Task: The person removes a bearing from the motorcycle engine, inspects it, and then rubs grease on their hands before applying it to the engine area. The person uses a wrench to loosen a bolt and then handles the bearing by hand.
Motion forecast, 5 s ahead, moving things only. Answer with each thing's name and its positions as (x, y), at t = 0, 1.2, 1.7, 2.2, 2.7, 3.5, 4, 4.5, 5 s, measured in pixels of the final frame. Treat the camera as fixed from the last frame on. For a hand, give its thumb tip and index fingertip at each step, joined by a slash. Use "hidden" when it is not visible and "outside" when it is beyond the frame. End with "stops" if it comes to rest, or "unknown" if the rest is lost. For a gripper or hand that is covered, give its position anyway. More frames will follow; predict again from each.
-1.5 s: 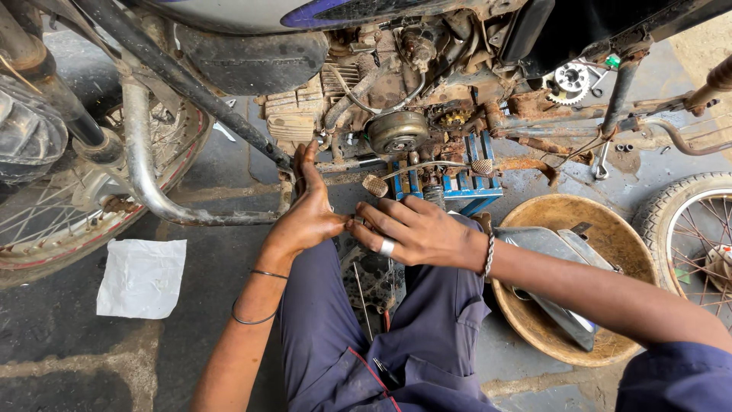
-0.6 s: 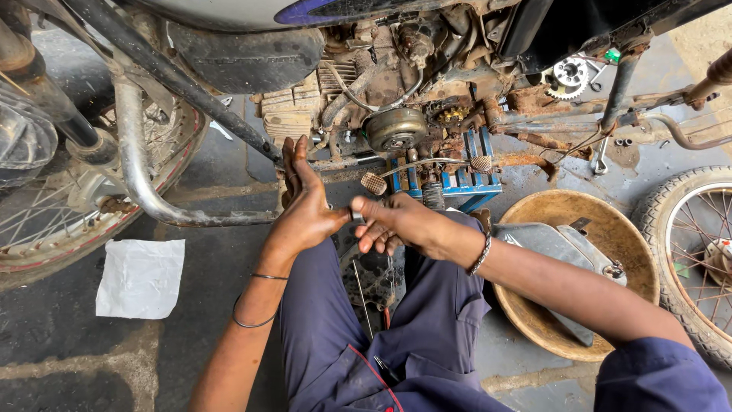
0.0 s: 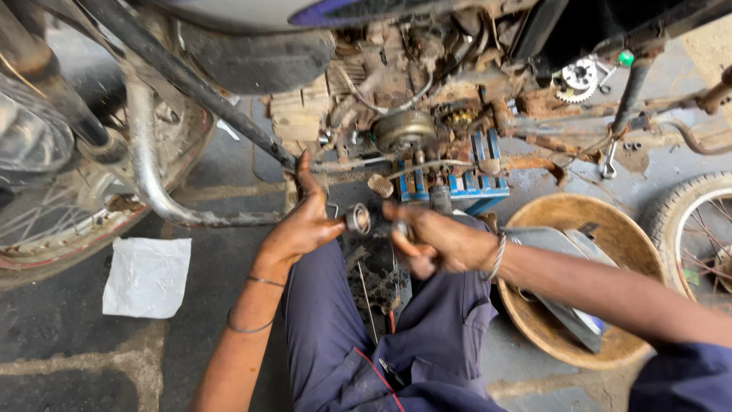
steel ball bearing: (359, 219) (363, 217) (368, 229) (367, 216) (359, 226) (358, 227) (358, 227) (375, 226) (374, 215)
left hand: (353, 225)/(306, 154) (358, 225)/(310, 154) (362, 225)/(312, 152) (367, 214)/(321, 149) (359, 236)/(319, 138) (356, 223)/(322, 140) (356, 229)/(308, 133) (376, 221)/(292, 137) (377, 223)/(298, 132)
right hand: (383, 231)/(397, 254) (387, 206)/(398, 229) (366, 220)/(373, 231) (391, 208)/(410, 220) (400, 192)/(410, 229) (385, 203)/(402, 221) (414, 186)/(430, 247) (378, 231)/(404, 255) (404, 210)/(412, 231)

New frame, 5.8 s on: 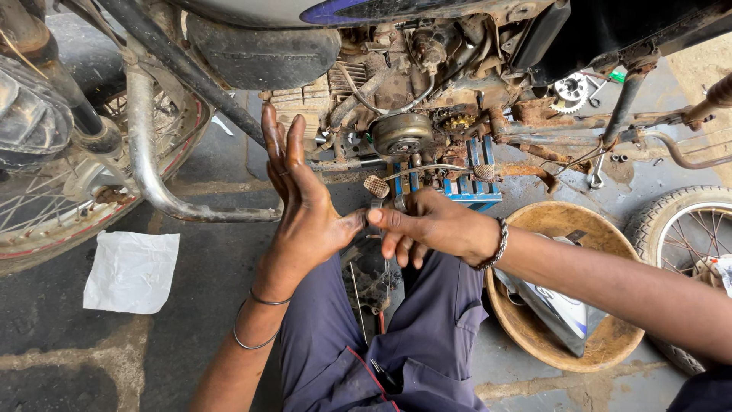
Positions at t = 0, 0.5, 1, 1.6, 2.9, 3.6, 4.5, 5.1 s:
steel ball bearing: (372, 220) (372, 225) (379, 225) (380, 226) hidden (399, 257) (376, 240) hidden
left hand: (380, 212)/(295, 123) (369, 231)/(321, 144) (386, 230)/(316, 139) (390, 228)/(315, 135) (388, 253)/(353, 179) (411, 257)/(346, 162) (385, 244)/(334, 163) (280, 280)/(199, 231)
right hand: (374, 220)/(375, 240) (401, 241)/(366, 240) (401, 187)/(400, 237) (392, 192)/(395, 238) (402, 261)/(369, 240) (411, 198)/(420, 251) (409, 200)/(421, 249) (296, 296)/(246, 295)

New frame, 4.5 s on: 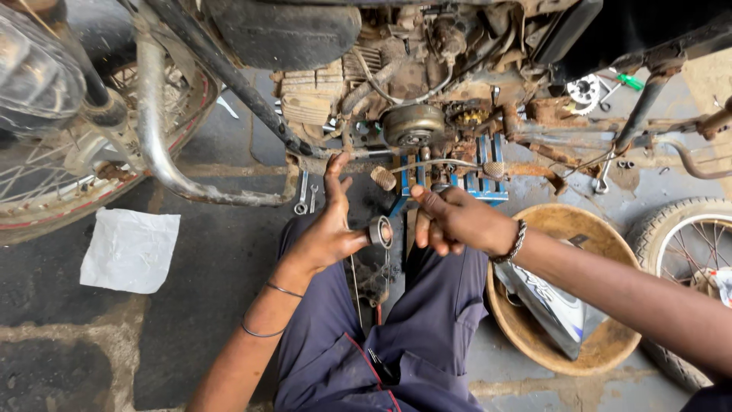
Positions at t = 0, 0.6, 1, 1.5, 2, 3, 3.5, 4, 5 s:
steel ball bearing: (381, 231) hidden hidden hidden hidden (262, 277) (256, 269) (289, 266) (285, 243)
left hand: (390, 235)/(343, 151) (282, 266)/(202, 212) (222, 326)/(168, 272) (174, 322)/(99, 301) (229, 312)/(191, 274) (255, 276)/(182, 240) (263, 271)/(189, 229) (293, 265)/(216, 220) (287, 244)/(209, 204)
right hand: (416, 193)/(425, 243) (299, 284)/(249, 280) (241, 275)/(212, 296) (188, 272)/(152, 291) (245, 302)/(217, 313) (247, 260)/(283, 275) (245, 278)/(254, 276) (289, 224)/(317, 267) (300, 209)/(323, 249)

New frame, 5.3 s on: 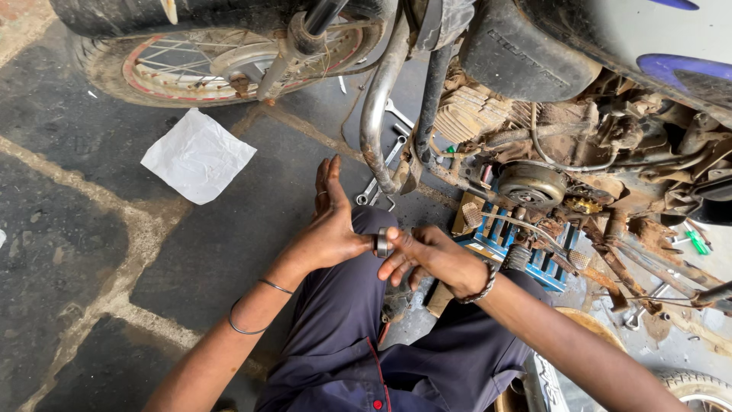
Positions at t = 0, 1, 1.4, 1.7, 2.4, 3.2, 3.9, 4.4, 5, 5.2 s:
steel ball bearing: (382, 243) (373, 253) (367, 243) (362, 236) (362, 244) (361, 257) (391, 293) (405, 301) (421, 290) (422, 284)
left hand: (387, 243)/(330, 159) (371, 252)/(339, 163) (366, 262)/(346, 183) (368, 242)/(319, 162) (363, 246)/(317, 155) (355, 258)/(323, 146) (396, 291)/(326, 132) (409, 302)/(312, 130) (425, 277)/(319, 120) (422, 274)/(321, 124)
right hand: (394, 229)/(387, 257) (395, 229)/(379, 260) (377, 291)/(379, 260) (404, 228)/(411, 289) (366, 263)/(370, 251) (385, 255)/(392, 286) (403, 283)/(403, 285) (399, 277)/(406, 283) (411, 287)/(408, 282) (405, 290)/(404, 286)

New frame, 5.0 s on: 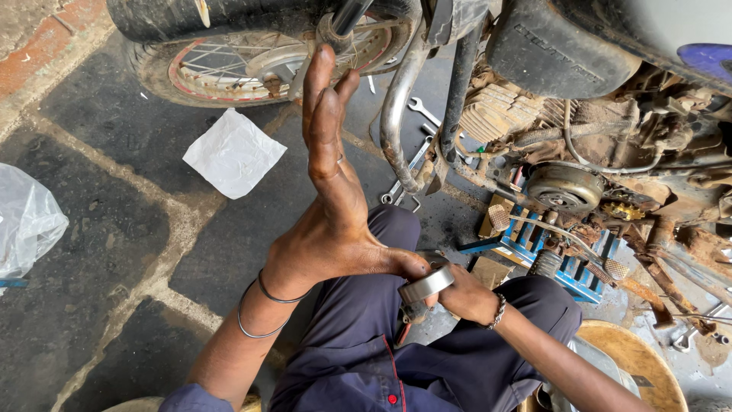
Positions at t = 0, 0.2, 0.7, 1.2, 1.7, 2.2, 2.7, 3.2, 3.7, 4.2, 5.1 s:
steel ball bearing: (427, 285) (428, 279) (424, 263) (418, 247) (406, 233) (403, 238) (411, 238) (412, 263) (410, 253) (413, 249) (396, 244)
left hand: (436, 273)/(327, 113) (432, 271)/(329, 117) (427, 253)/(329, 135) (422, 240)/(362, 172) (417, 232)/(334, 129) (413, 230)/(328, 133) (416, 232)/(341, 143) (416, 261)/(355, 163) (417, 248)/(347, 150) (409, 245)/(360, 162) (407, 241)/(330, 141)
right hand: (431, 288)/(428, 283) (425, 291)/(424, 286) (445, 265)/(416, 275) (409, 269)/(422, 225) (434, 242)/(440, 302) (441, 227)/(407, 241) (405, 254)/(403, 248) (443, 248)/(449, 290) (445, 240)/(431, 298) (413, 261)/(410, 251) (426, 241)/(420, 302)

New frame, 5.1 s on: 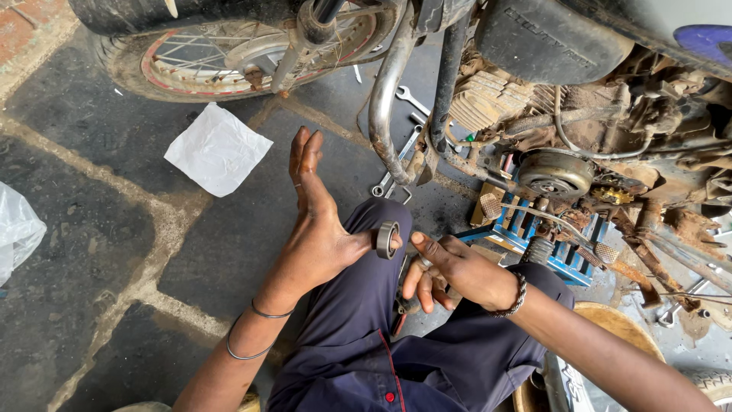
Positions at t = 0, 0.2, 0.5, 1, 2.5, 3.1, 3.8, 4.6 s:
steel ball bearing: (387, 239) (387, 240) (393, 241) hidden (400, 240) (392, 248) (393, 280) (393, 278)
left hand: (398, 235)/(314, 135) (398, 235)/(313, 134) (399, 235)/(323, 139) (408, 248)/(345, 147) (406, 233)/(331, 137) (403, 245)/(338, 142) (398, 280)/(340, 149) (396, 277)/(333, 162)
right hand: (417, 234)/(413, 295) (418, 228)/(402, 285) (422, 220)/(395, 265) (412, 256)/(410, 282) (428, 218)/(404, 258) (433, 216)/(404, 259) (432, 228)/(398, 264) (427, 236)/(399, 272)

